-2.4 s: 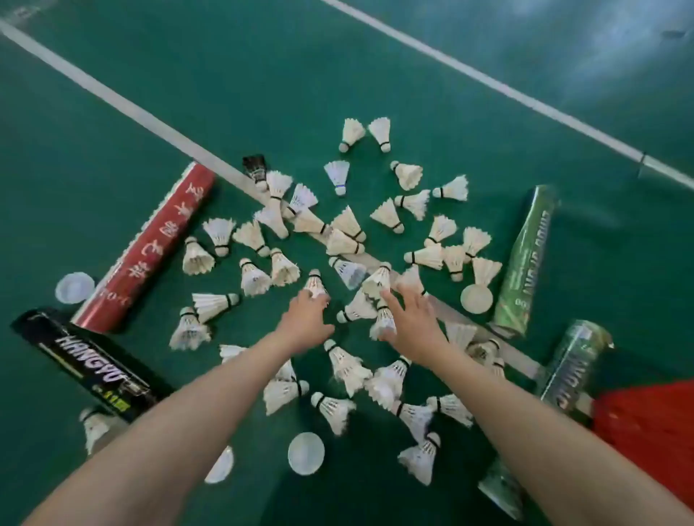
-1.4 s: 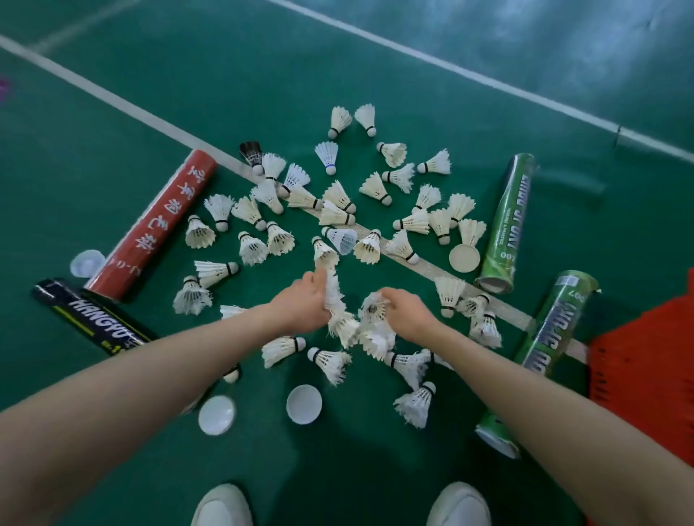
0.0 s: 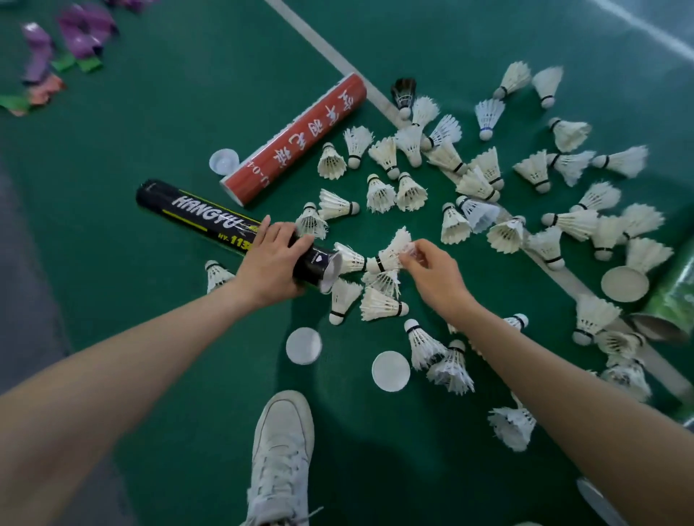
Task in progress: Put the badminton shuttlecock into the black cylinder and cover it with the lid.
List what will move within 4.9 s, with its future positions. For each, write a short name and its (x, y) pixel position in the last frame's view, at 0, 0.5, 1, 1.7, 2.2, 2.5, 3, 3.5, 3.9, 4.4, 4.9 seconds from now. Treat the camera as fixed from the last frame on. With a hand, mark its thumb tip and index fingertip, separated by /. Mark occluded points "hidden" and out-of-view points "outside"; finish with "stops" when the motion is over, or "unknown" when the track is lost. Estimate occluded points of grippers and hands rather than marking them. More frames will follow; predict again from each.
black and green shuttlecock tube: (236, 233) (327, 173) (472, 120) (436, 230) (349, 263) (326, 262) (329, 258) (300, 280) (299, 288) (310, 284) (328, 275)
white feather shuttlecock: (393, 253) (532, 163) outside (504, 174) (470, 199) (511, 231) (469, 242) hidden hidden hidden hidden
white feather shuttlecock: (451, 298) (451, 298) (451, 298) (451, 298) (451, 298) (451, 298) (451, 298) (451, 295) (453, 284) (479, 292) (504, 272)
left hand: (301, 290)/(306, 239) (444, 197)/(436, 111) outside (418, 250)/(422, 196) (386, 279)/(388, 233) (365, 283)/(362, 232) (366, 281)/(364, 231) (341, 304)/(341, 259) (341, 310)/(339, 263) (351, 306)/(355, 260) (368, 301)/(373, 253)
right hand: (401, 251)/(409, 267) (541, 189)/(515, 181) (488, 194)/(586, 77) (456, 259)/(475, 193) (452, 228)/(459, 199) (521, 240)/(513, 232) (503, 236)/(498, 214) (448, 301)/(469, 279) (453, 295)/(466, 273) (492, 282)/(505, 270) (519, 258)/(525, 250)

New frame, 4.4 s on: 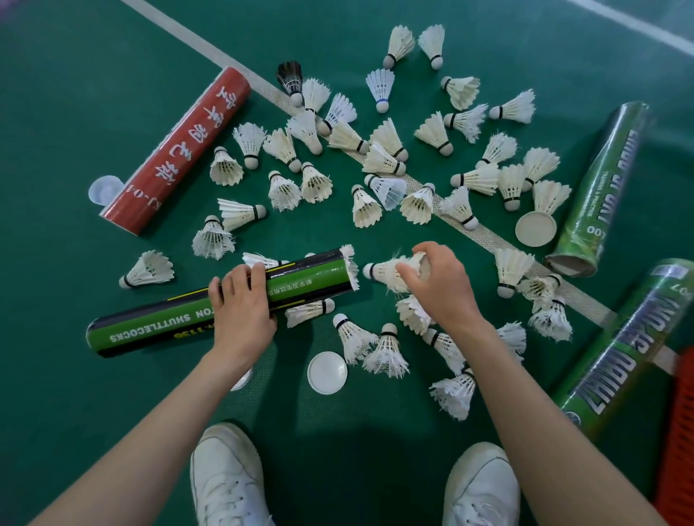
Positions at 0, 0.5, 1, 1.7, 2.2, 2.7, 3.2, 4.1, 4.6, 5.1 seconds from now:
black and green shuttlecock tube: (222, 304) (240, 290) (245, 291) (212, 317) (222, 306) (251, 306) (257, 314) (239, 318) (228, 315) (243, 308)
white feather shuttlecock: (393, 272) (401, 249) hidden hidden hidden hidden hidden hidden hidden hidden
white feather shuttlecock: (380, 299) (380, 299) (380, 299) (372, 259) (374, 251) (374, 258) hidden hidden hidden hidden
white feather shuttlecock: (414, 314) (414, 314) (414, 314) (414, 314) (414, 314) (414, 314) (414, 314) (405, 264) (401, 251) (380, 246)
left hand: (267, 318)/(260, 268) (282, 308)/(274, 258) (283, 309)/(273, 260) (267, 318)/(246, 274) (266, 319)/(250, 272) (288, 324)/(275, 275) (301, 323)/(299, 271) (284, 331)/(271, 285) (275, 328)/(267, 282) (283, 321)/(270, 276)
right hand: (399, 260)/(412, 244) (408, 233)/(415, 222) (369, 233)/(363, 213) (379, 249)/(370, 235) (391, 235)/(378, 225) (385, 239)/(365, 220) (445, 312)/(418, 276) (391, 270)/(413, 249) (412, 232)/(422, 226) (385, 241)/(392, 212)

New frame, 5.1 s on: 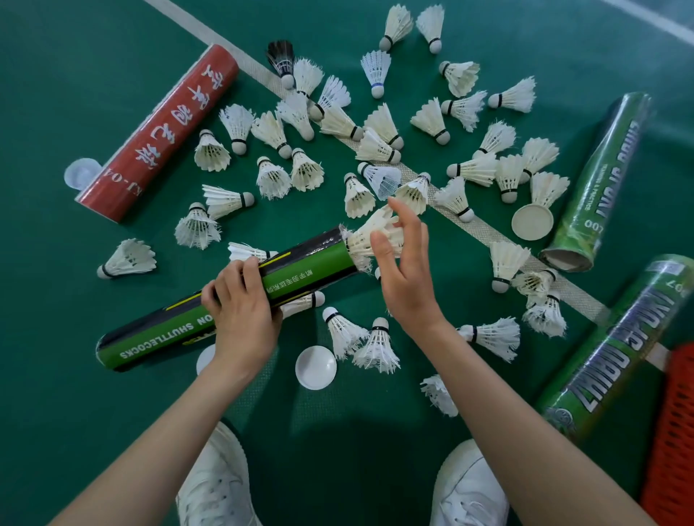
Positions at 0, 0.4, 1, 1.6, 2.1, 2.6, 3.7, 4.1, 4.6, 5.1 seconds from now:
black and green shuttlecock tube: (228, 300) (226, 294) (221, 311) (220, 308) (204, 317) (181, 334) (213, 317) (187, 341) (214, 337) (246, 309)
white feather shuttlecock: (372, 236) (356, 239) hidden hidden hidden hidden hidden hidden hidden hidden
white feather shuttlecock: (430, 289) (430, 289) (403, 251) (361, 251) hidden hidden hidden hidden hidden hidden
white feather shuttlecock: (377, 348) (377, 348) (377, 348) (377, 348) (377, 348) (377, 348) (377, 348) (377, 348) (386, 276) (400, 261)
left hand: (271, 314)/(256, 267) (272, 311)/(257, 262) (269, 318)/(260, 274) (264, 323)/(253, 275) (273, 327)/(254, 275) (254, 323)/(227, 279) (270, 328)/(252, 274) (255, 340)/(241, 289) (276, 336)/(267, 285) (302, 315)/(282, 260)
right hand: (378, 232)/(385, 201) (362, 242)/(354, 213) (400, 264)/(404, 236) (371, 259)/(365, 202) (343, 255)/(342, 233) (332, 347)/(345, 310) (335, 236)/(335, 216) (353, 321)/(389, 284) (382, 270)/(383, 257) (409, 239)/(394, 224)

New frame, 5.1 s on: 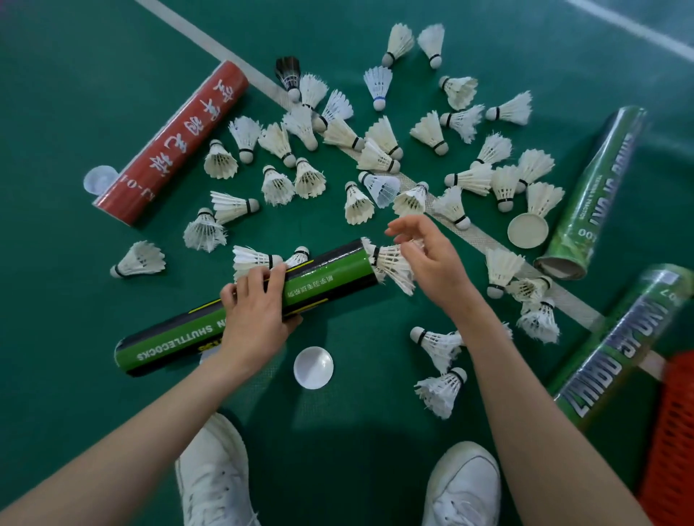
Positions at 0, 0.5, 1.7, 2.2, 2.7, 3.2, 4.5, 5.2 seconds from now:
black and green shuttlecock tube: (247, 308) (247, 301) (214, 290) (235, 281) (243, 265) (240, 276) (221, 259) (201, 296)
white feather shuttlecock: (358, 204) (358, 204) (351, 219) hidden hidden hidden hidden hidden
white feather shuttlecock: (411, 200) (411, 200) (411, 200) (411, 200) (407, 199) (375, 207) hidden hidden
left hand: (301, 315)/(283, 262) (307, 312)/(291, 256) (270, 288)/(257, 240) (299, 275)/(283, 226) (302, 262)/(291, 214) (297, 277)/(283, 229) (285, 251)/(264, 207) (276, 294)/(257, 243)
right hand: (402, 244)/(388, 229) (380, 211)/(355, 202) (363, 217)/(356, 195) (378, 198)/(359, 197) (419, 223)/(420, 190) (389, 210)/(380, 228) (382, 178)/(383, 174) (332, 215)/(326, 205)

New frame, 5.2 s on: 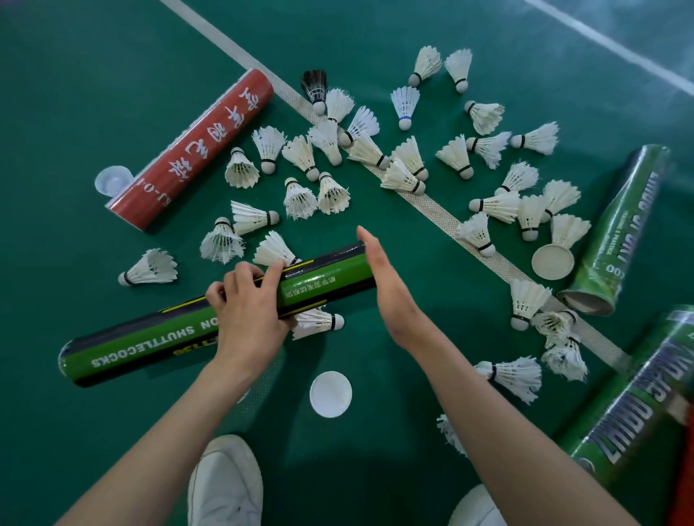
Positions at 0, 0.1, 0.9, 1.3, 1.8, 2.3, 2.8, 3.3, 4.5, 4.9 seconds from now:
black and green shuttlecock tube: (219, 314) (203, 326) (184, 358) (193, 354) (200, 355) (239, 344) (193, 348) (180, 352) (271, 325) (307, 299)
white feather shuttlecock: (317, 322) (317, 322) (317, 322) (313, 351) (402, 290) (367, 264) hidden hidden hidden hidden
white feather shuttlecock: (312, 295) (312, 295) (312, 295) (312, 295) (312, 295) (312, 295) (312, 295) (311, 303) (403, 252) (442, 218)
left hand: (296, 315)/(281, 260) (281, 322)/(267, 266) (255, 340)/(230, 295) (267, 339)/(240, 292) (274, 342)/(251, 294) (297, 339)/(273, 289) (263, 328)/(236, 284) (247, 332)/(218, 288) (333, 328)/(315, 270) (369, 298)/(343, 236)
right hand: (369, 239)/(358, 226) (356, 243)/(342, 232) (332, 347)/(302, 313) (339, 352)/(307, 320) (398, 302)/(397, 277) (382, 262)/(368, 242) (338, 281)/(327, 259) (317, 312)/(308, 269) (410, 264)/(394, 242) (434, 210)/(439, 204)

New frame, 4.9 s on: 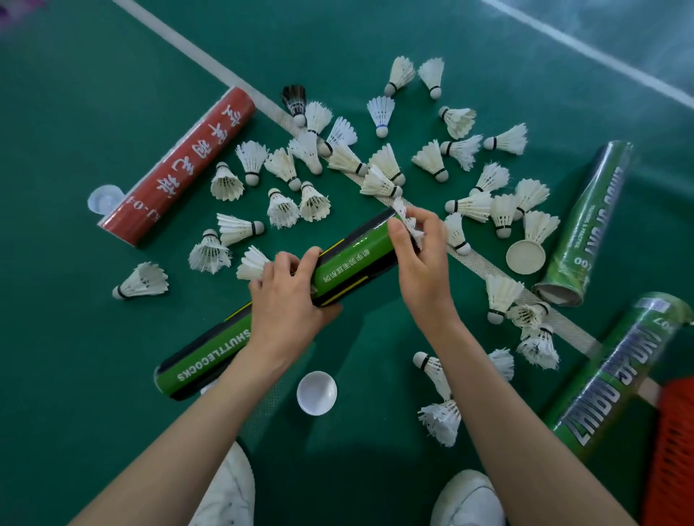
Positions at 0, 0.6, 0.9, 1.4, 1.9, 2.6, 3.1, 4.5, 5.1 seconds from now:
black and green shuttlecock tube: (284, 304) (378, 143) (390, 248) (397, 270) (402, 263) (239, 280) (167, 393) (210, 389) (173, 370)
white round tube lid: (317, 393) (317, 393) (317, 393) (317, 393) (317, 393) (317, 393) (317, 393) (328, 296) (315, 310)
white feather shuttlecock: (408, 222) outside (394, 72) hidden hidden hidden hidden hidden hidden
left hand: (343, 300)/(317, 243) (445, 183)/(390, 104) (344, 245)/(370, 182) (388, 142)/(417, 162) (408, 290)/(410, 188) (346, 262)/(326, 192) (267, 338)/(245, 291) (293, 367)/(278, 310) (268, 359)/(266, 304)
right hand: (393, 216)/(397, 211) (483, 23)/outside (433, 135)/(426, 115) (421, 276)/(403, 177) (427, 247)/(410, 191) (402, 223)/(398, 215) (310, 416)/(292, 363) (313, 297)/(307, 271) (301, 298)/(293, 296)

